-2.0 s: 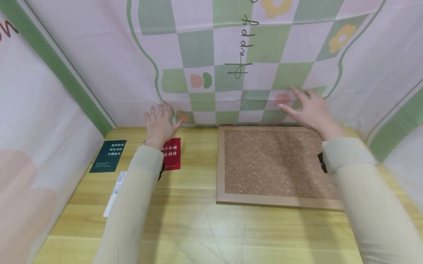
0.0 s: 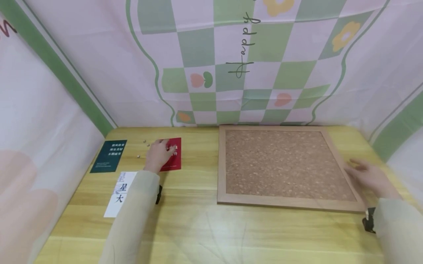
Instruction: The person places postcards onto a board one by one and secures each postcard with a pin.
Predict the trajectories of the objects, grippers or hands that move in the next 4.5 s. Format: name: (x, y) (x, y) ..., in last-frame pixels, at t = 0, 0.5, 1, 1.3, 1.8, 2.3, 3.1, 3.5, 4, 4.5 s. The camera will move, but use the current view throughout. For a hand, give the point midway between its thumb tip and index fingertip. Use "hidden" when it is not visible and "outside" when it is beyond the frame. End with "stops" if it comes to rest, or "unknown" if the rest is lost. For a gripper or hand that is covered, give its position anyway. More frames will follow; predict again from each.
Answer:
red postcard with white text: (170, 153) (170, 153) (170, 153) (170, 153) (170, 153) (170, 153) (169, 155) (169, 154) (171, 151) (175, 144)
left hand: (180, 143) (177, 146) (177, 148) (177, 149) (179, 150) (178, 151) (176, 154) (176, 149) (176, 144) (178, 135)
right hand: (357, 162) (350, 161) stops

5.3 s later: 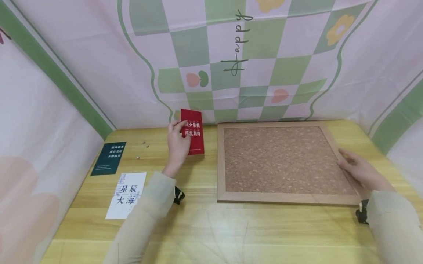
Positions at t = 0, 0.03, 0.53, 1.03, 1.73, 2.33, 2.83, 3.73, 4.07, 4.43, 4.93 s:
red postcard with white text: (192, 133) (194, 133) (213, 137) (224, 142) (231, 149) (236, 154) (238, 156) stops
left hand: (196, 127) (197, 127) (216, 131) (228, 135) (234, 143) (238, 147) (241, 151) (243, 153) (243, 154) stops

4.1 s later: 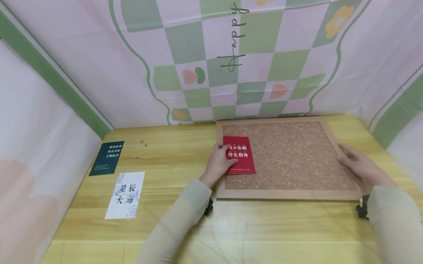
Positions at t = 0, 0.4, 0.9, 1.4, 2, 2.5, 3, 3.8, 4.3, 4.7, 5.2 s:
left hand: (242, 151) (243, 153) (244, 154) (245, 155) (246, 156) (246, 156) (246, 154) (234, 143) (205, 134) (169, 131) (140, 137)
right hand: (348, 149) (348, 149) (348, 148) (348, 148) (348, 148) (348, 149) (348, 148) (338, 144) (295, 139) (266, 152) (252, 160)

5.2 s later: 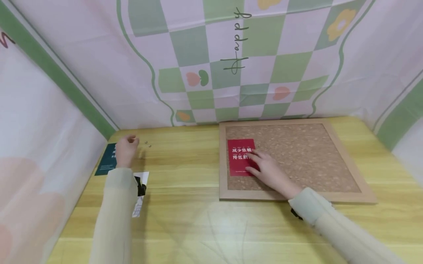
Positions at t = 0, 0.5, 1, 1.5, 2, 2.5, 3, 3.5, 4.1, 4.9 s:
small metal pushpin: (141, 157) (141, 157) (141, 157) (142, 157) (142, 157) (142, 157) (142, 157) (142, 158) (141, 158) (150, 151)
left hand: (145, 137) (141, 147) (146, 153) (149, 155) (149, 156) (150, 157) (149, 157) (149, 157) (149, 156) (157, 151)

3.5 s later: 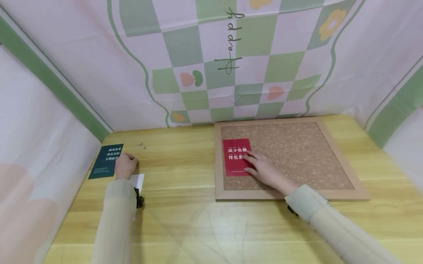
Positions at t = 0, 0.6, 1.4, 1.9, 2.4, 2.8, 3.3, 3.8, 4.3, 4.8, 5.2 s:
small metal pushpin: (137, 160) (136, 160) (145, 153) (161, 145) (176, 143) (188, 143) (199, 142) (209, 142) (214, 139) (217, 137) (221, 137)
left hand: (144, 159) (144, 158) (152, 153) (169, 145) (185, 143) (197, 143) (207, 141) (217, 142) (223, 139) (226, 137) (229, 136)

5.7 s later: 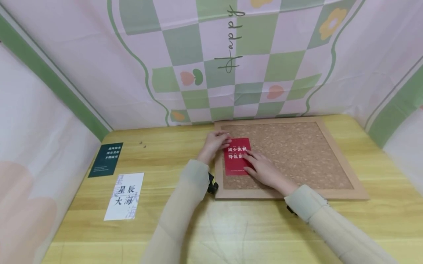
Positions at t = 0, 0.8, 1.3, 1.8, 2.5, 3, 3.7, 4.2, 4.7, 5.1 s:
small metal pushpin: (229, 134) (233, 136) (234, 139) stops
left hand: (237, 133) (242, 135) stops

